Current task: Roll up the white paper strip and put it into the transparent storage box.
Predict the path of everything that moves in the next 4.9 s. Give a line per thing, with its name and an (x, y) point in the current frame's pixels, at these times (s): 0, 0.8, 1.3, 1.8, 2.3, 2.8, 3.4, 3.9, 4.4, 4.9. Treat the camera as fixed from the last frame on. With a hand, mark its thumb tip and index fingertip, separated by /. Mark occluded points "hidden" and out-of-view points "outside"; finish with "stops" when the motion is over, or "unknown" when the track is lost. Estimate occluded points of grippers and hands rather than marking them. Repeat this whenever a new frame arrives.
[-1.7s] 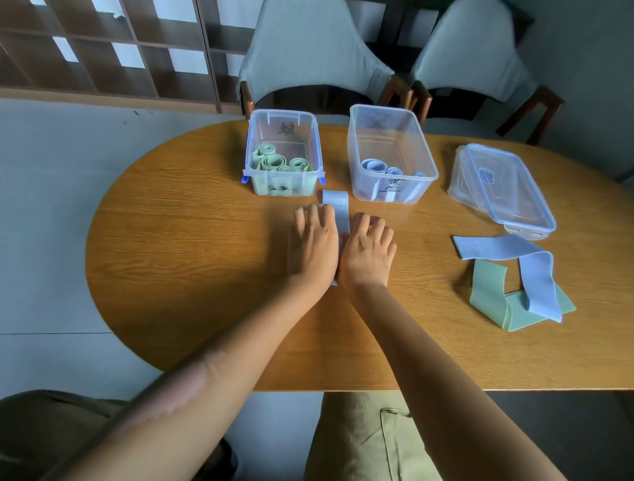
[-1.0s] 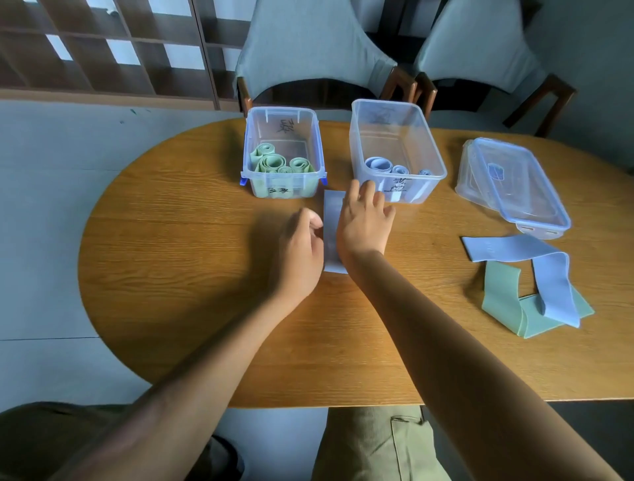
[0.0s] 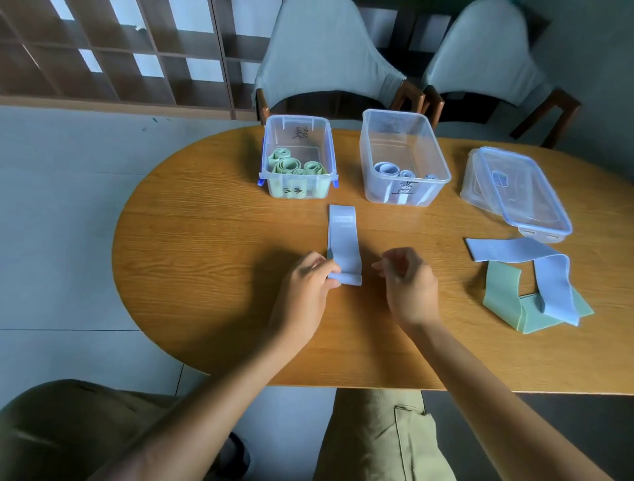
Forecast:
pale blue band: (344, 246) (342, 257) (343, 258) (347, 259) (348, 263) (345, 264) (346, 261) (347, 255) (348, 251) (349, 244)
left hand: (331, 282)/(335, 275) (321, 293)/(323, 270) (317, 298)/(315, 272) (325, 309)/(326, 278) (324, 310)/(328, 280) (327, 315)/(325, 289) (324, 316)/(338, 286) (319, 302)/(341, 271) (319, 289)/(340, 259) (320, 287)/(339, 254)
right hand: (390, 261)/(385, 257) (366, 300)/(363, 286) (367, 308)/(362, 289) (363, 312)/(365, 288) (367, 316)/(364, 291) (364, 318)/(354, 297) (358, 318)/(353, 288) (360, 309)/(357, 280) (354, 307)/(350, 282) (353, 281)/(349, 269)

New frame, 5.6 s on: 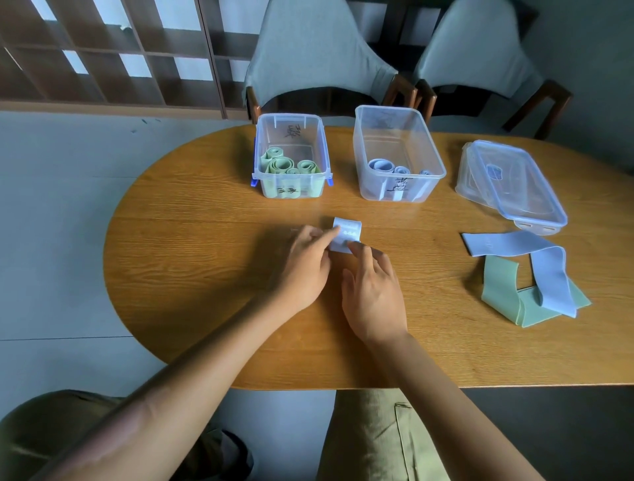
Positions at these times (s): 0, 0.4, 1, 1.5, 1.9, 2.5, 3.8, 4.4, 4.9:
pale blue band: (346, 236) (346, 235) (345, 264) (346, 272) (345, 272) (345, 263) (340, 240) (334, 261) (336, 255)
left hand: (319, 252)/(335, 227) (334, 248)/(338, 237) (332, 278)/(334, 265) (326, 291)/(322, 261) (329, 298)/(334, 269) (323, 289)/(334, 253) (324, 271)/(311, 244) (326, 273)/(317, 250) (330, 265)/(322, 247)
right hand: (352, 273)/(353, 249) (355, 262)/(361, 237) (358, 287)/(370, 259) (352, 300)/(362, 270) (357, 304)/(352, 276) (354, 299)/(354, 267) (354, 247)/(350, 227) (348, 264)/(343, 246) (352, 253)/(342, 236)

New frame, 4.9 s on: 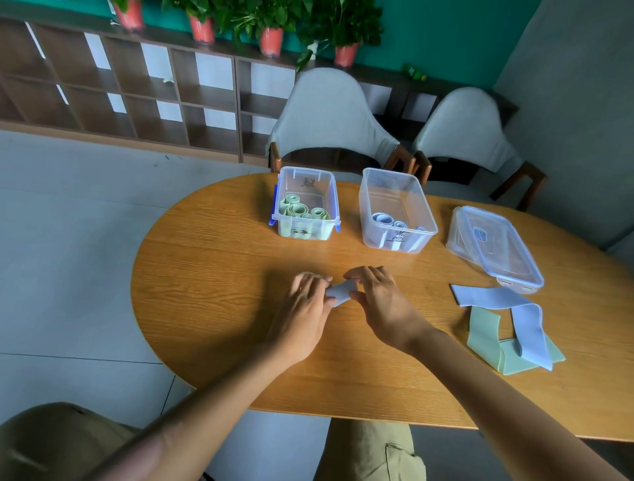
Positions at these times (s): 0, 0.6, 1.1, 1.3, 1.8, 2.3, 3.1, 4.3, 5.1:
pale blue band: (341, 292) (406, 225) (417, 211) (416, 216) (413, 221) stops
pale blue band: (522, 304) (522, 304) (522, 304) (522, 304) (522, 304) (522, 304) (522, 304) (522, 304) (533, 321)
right hand: (355, 291)/(347, 275) (421, 227)/(419, 215) (431, 207)/(429, 196) (426, 213)/(427, 202) (417, 223)/(417, 213) (408, 226)/(410, 212) (412, 223)/(409, 215) (433, 280)/(445, 266) (453, 278)/(449, 264)

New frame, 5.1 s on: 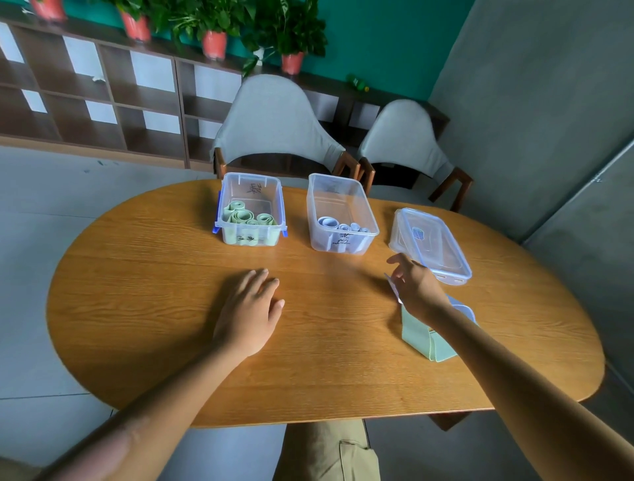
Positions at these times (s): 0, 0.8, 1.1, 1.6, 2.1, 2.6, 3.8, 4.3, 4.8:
pale blue band: (459, 309) (340, 305) (320, 277) (301, 279) (306, 309) (304, 311) (299, 309) stops
light green band: (429, 340) (418, 354) (429, 348) stops
left hand: (279, 299)/(273, 279) (320, 258)/(320, 265) (295, 236)/(299, 241) (281, 208)/(283, 210) (288, 239)/(290, 241) (277, 253)/(285, 254) (287, 375)/(286, 373) (288, 376)/(283, 373) (294, 367)/(282, 368)
right hand: (392, 276)/(389, 263) (343, 256)/(338, 240) (309, 279)/(312, 264) (299, 295)/(301, 275) (311, 328)/(318, 307) (321, 338)/(320, 319) (311, 370)/(312, 374) (312, 371)/(313, 375) (310, 365)/(311, 369)

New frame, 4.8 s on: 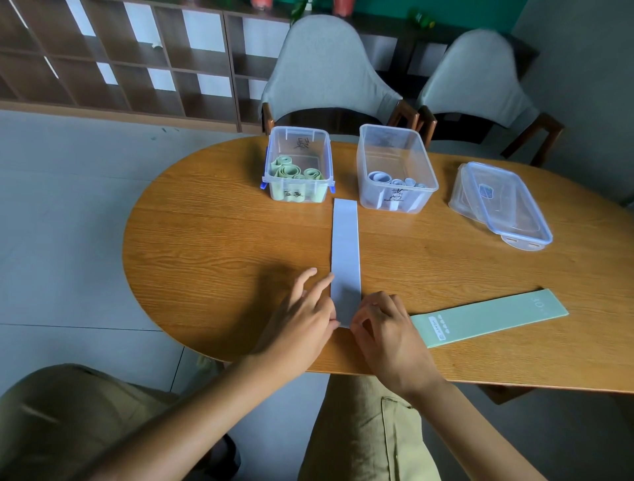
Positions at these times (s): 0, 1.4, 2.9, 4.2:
pale blue band: (346, 261) (345, 260) (345, 248) (339, 236)
left hand: (338, 322)/(327, 322) (340, 319)/(333, 321) (328, 277)/(330, 267) (337, 272)/(338, 263)
right hand: (355, 321)/(356, 325) (361, 322)/(362, 324) (363, 285)/(358, 266) (356, 224)/(355, 204)

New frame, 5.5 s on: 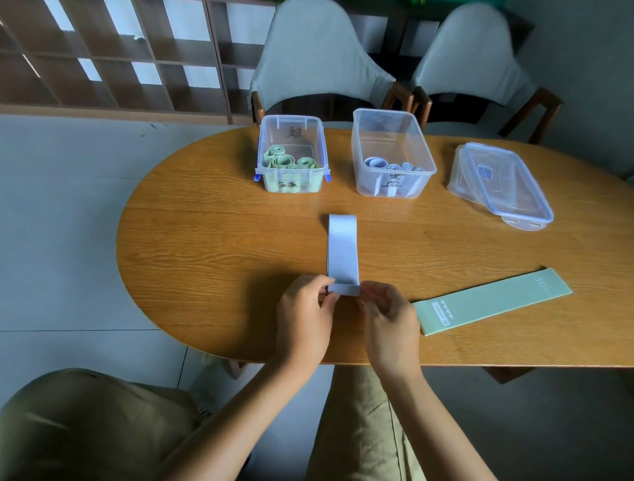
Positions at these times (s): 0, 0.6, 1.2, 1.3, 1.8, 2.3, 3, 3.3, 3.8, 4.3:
pale blue band: (343, 256) (341, 256) (341, 253) (341, 251) (340, 244) (339, 238) (336, 231) (339, 230) (338, 225) (330, 221)
left hand: (333, 294)/(334, 280) (322, 304)/(323, 276) (325, 308)/(331, 280) (327, 305)/(331, 273) (333, 281)/(332, 247) (336, 266)/(329, 220) (320, 264)/(329, 238) (320, 266)/(329, 232) (319, 264)/(326, 228) (318, 261)/(309, 232)
right hand: (372, 303)/(362, 284) (367, 314)/(358, 285) (369, 315)/(353, 281) (366, 308)/(355, 276) (350, 277)/(350, 248) (346, 249)/(348, 221) (346, 220)/(352, 198) (374, 254)/(360, 234) (345, 262)/(336, 240) (345, 237)/(335, 217)

